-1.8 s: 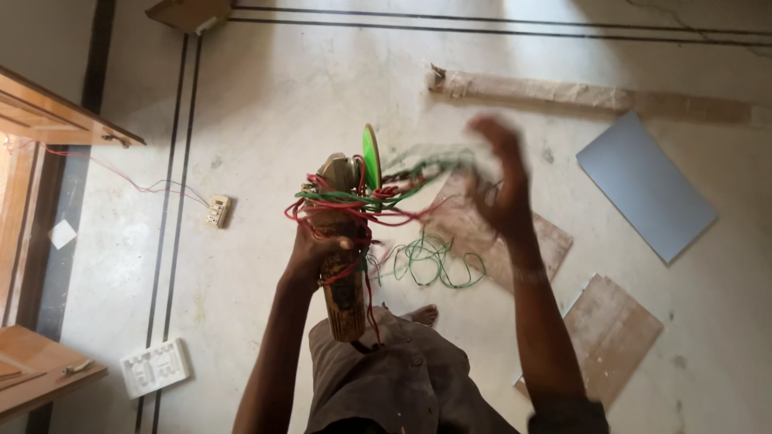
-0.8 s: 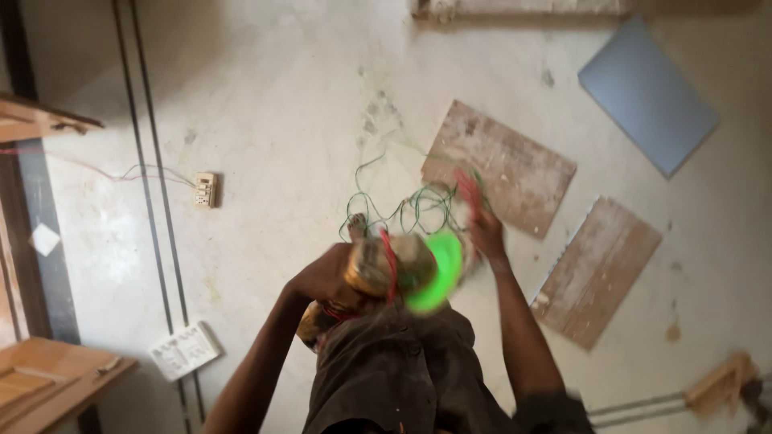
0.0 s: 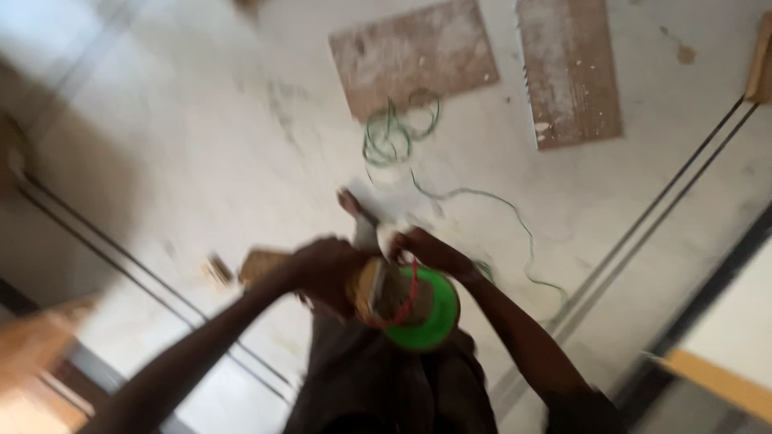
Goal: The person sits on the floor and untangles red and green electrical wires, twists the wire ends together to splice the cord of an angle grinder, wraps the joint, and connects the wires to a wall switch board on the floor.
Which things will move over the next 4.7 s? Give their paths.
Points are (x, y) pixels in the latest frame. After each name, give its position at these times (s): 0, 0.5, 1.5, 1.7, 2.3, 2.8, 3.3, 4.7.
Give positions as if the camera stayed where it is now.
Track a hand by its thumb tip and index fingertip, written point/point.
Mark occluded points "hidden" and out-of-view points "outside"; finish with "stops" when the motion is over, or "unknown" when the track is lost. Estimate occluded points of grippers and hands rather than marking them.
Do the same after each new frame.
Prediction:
yellow angle grinder: (362, 289) (334, 278) (338, 323) (353, 314) (264, 182) (344, 141) (310, 130) (300, 106)
red and green electrical cord: (440, 241) (493, 290) (483, 254) (489, 296) (435, 245) stops
left hand: (342, 322)/(372, 273) (348, 302)/(355, 264) (318, 373)/(353, 302) (332, 361)/(353, 294) (233, 168)/(278, 156) (314, 176)/(316, 178) (300, 193)/(298, 195) (294, 122)/(289, 100)
right hand: (396, 247)/(401, 252) (450, 262)/(454, 271) (520, 160)/(497, 179) (609, 314)/(574, 305) (451, 320)/(463, 304) (333, 149)/(354, 146) (302, 134)/(321, 128) (298, 95)/(311, 100)

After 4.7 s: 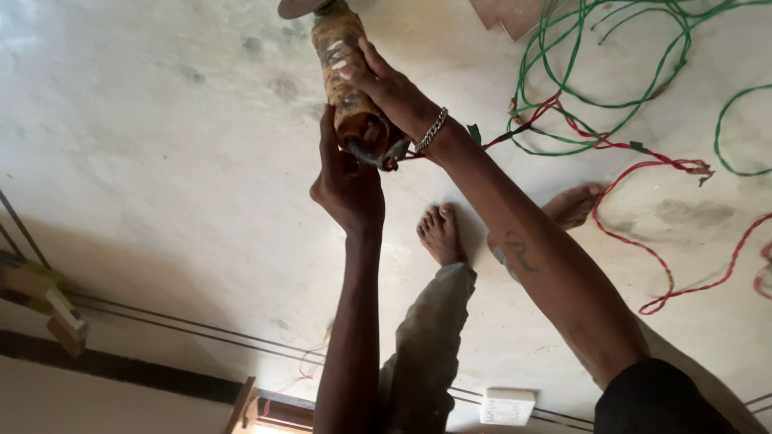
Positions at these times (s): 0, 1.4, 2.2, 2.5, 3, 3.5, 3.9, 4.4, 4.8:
yellow angle grinder: (345, 70) (383, 97) stops
red and green electrical cord: (627, 121) (627, 121) (607, 158) (590, 151) (667, 255) (595, 353) (603, 355) (529, 394) (501, 385)
left hand: (364, 145)/(324, 108) (398, 175)/(403, 163) (618, 102)/(629, 71) (601, 160)/(605, 139) (685, 328)/(687, 298) outside outside outside outside
right hand: (336, 68)/(359, 30) (458, 115)/(462, 74) (762, 25)/outside outside outside unknown

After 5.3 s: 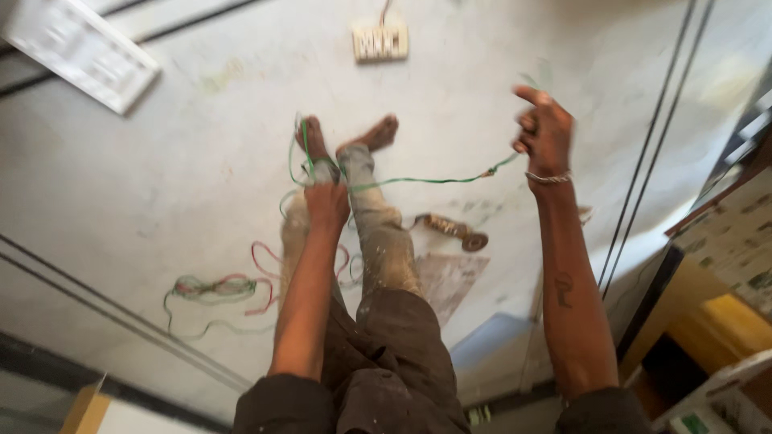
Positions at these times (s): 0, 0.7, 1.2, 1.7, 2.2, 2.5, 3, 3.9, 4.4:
red and green electrical cord: (350, 187) (362, 87) (348, 87) (347, 91) (346, 89) (355, 87) (382, 99) (404, 114) (406, 114)
left hand: (344, 188)/(345, 189) (383, 83)/(386, 88) (375, 80)/(377, 84) (372, 62)/(373, 67) (370, 60)/(372, 65) (381, 93)/(387, 96) (375, 100)/(374, 99) (389, 113)/(389, 113) (392, 109)/(395, 115)
right hand: (543, 89)/(516, 92) (382, 79)/(379, 70) (379, 70)/(380, 72) (383, 74)/(383, 77) (383, 69)/(384, 75) (395, 92)/(395, 95) (384, 124)/(382, 121) (400, 127)/(405, 119) (402, 127)/(407, 118)

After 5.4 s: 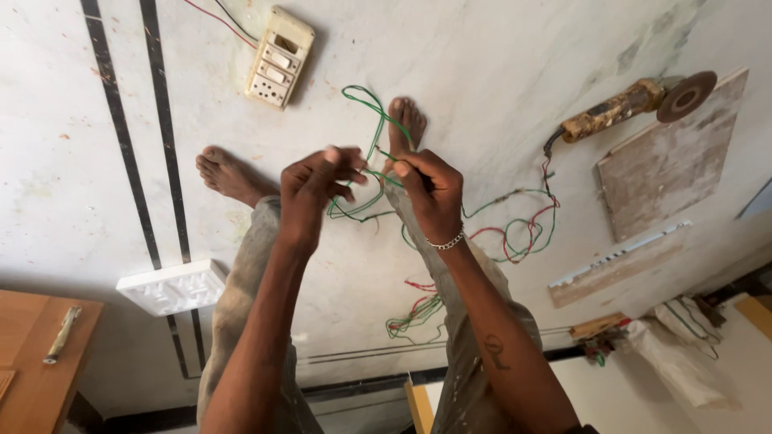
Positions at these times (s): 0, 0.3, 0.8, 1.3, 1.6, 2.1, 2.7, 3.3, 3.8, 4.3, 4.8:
red and green electrical cord: (386, 181) (387, 179) (391, 180) (390, 174) (397, 169) (399, 186) (401, 190) (403, 192) (403, 196) stops
left hand: (338, 154)/(355, 153) (371, 176)/(369, 166) (354, 167)/(353, 165) (321, 165)/(326, 157) (300, 144)/(303, 138) (289, 116)/(298, 115) (293, 102)/(303, 104) (292, 96)/(301, 97) (281, 101)/(284, 106) (282, 104)/(286, 111) (282, 102)/(286, 112)
right hand: (397, 164)/(393, 162) (397, 173)/(392, 172) (388, 174)/(381, 182) (325, 169)/(323, 158) (293, 119)/(296, 112) (287, 86)/(292, 86) (287, 85)/(299, 96) (288, 84)/(299, 93) (284, 85)/(291, 90) (290, 83)/(294, 84) (280, 82)/(286, 87)

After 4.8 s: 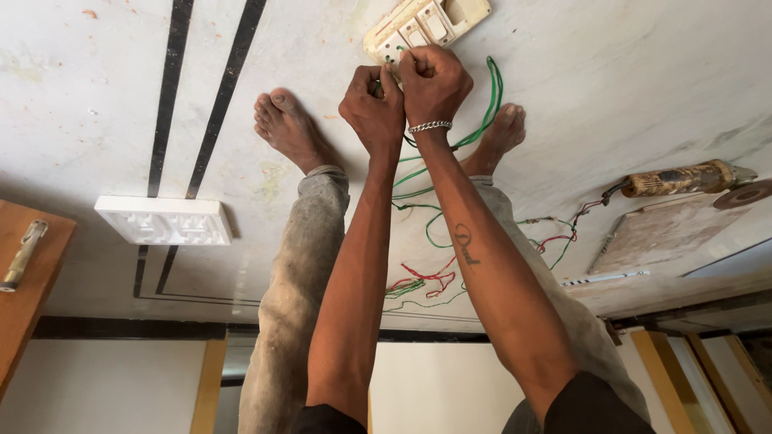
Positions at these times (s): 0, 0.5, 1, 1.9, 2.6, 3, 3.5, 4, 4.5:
yellow angle grinder: (691, 181) (691, 181) (691, 181) (691, 181) (691, 181) (688, 186) (579, 217) (570, 299) (664, 298)
red and green electrical cord: (422, 181) (422, 181) (419, 180) (488, 266) stops
wide brown plywood board: (663, 235) (663, 235) (663, 235) (663, 235) (663, 235) (663, 235) (715, 236) (745, 311) (745, 311)
left hand: (386, 66)/(384, 78) (384, 59)/(383, 67) (388, 58)/(375, 73) (496, 374)/(487, 352) outside (760, 164)/(765, 161) (712, 205)/(702, 212) (634, 244)/(616, 240) (687, 271)/(662, 260)
right hand: (401, 45)/(407, 55) (402, 42)/(408, 53) (398, 33)/(411, 53) (536, 379)/(531, 394) (758, 307)/(734, 300) (688, 170)/(678, 183) (589, 198)/(580, 197) (582, 278)/(573, 288) (668, 310)/(682, 300)

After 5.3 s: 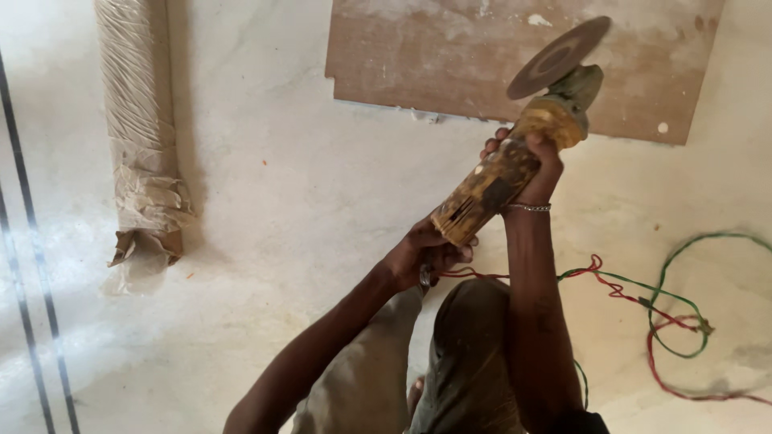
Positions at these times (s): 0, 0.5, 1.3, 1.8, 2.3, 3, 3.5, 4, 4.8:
yellow angle grinder: (519, 157) (450, 142) (735, 433) outside outside outside outside outside outside
left hand: (447, 233)/(465, 210) (404, 228)/(430, 212) (569, 318)/(587, 315) outside outside outside outside outside outside
right hand: (533, 137)/(520, 129) (435, 133)/(439, 112) outside outside outside outside outside outside outside

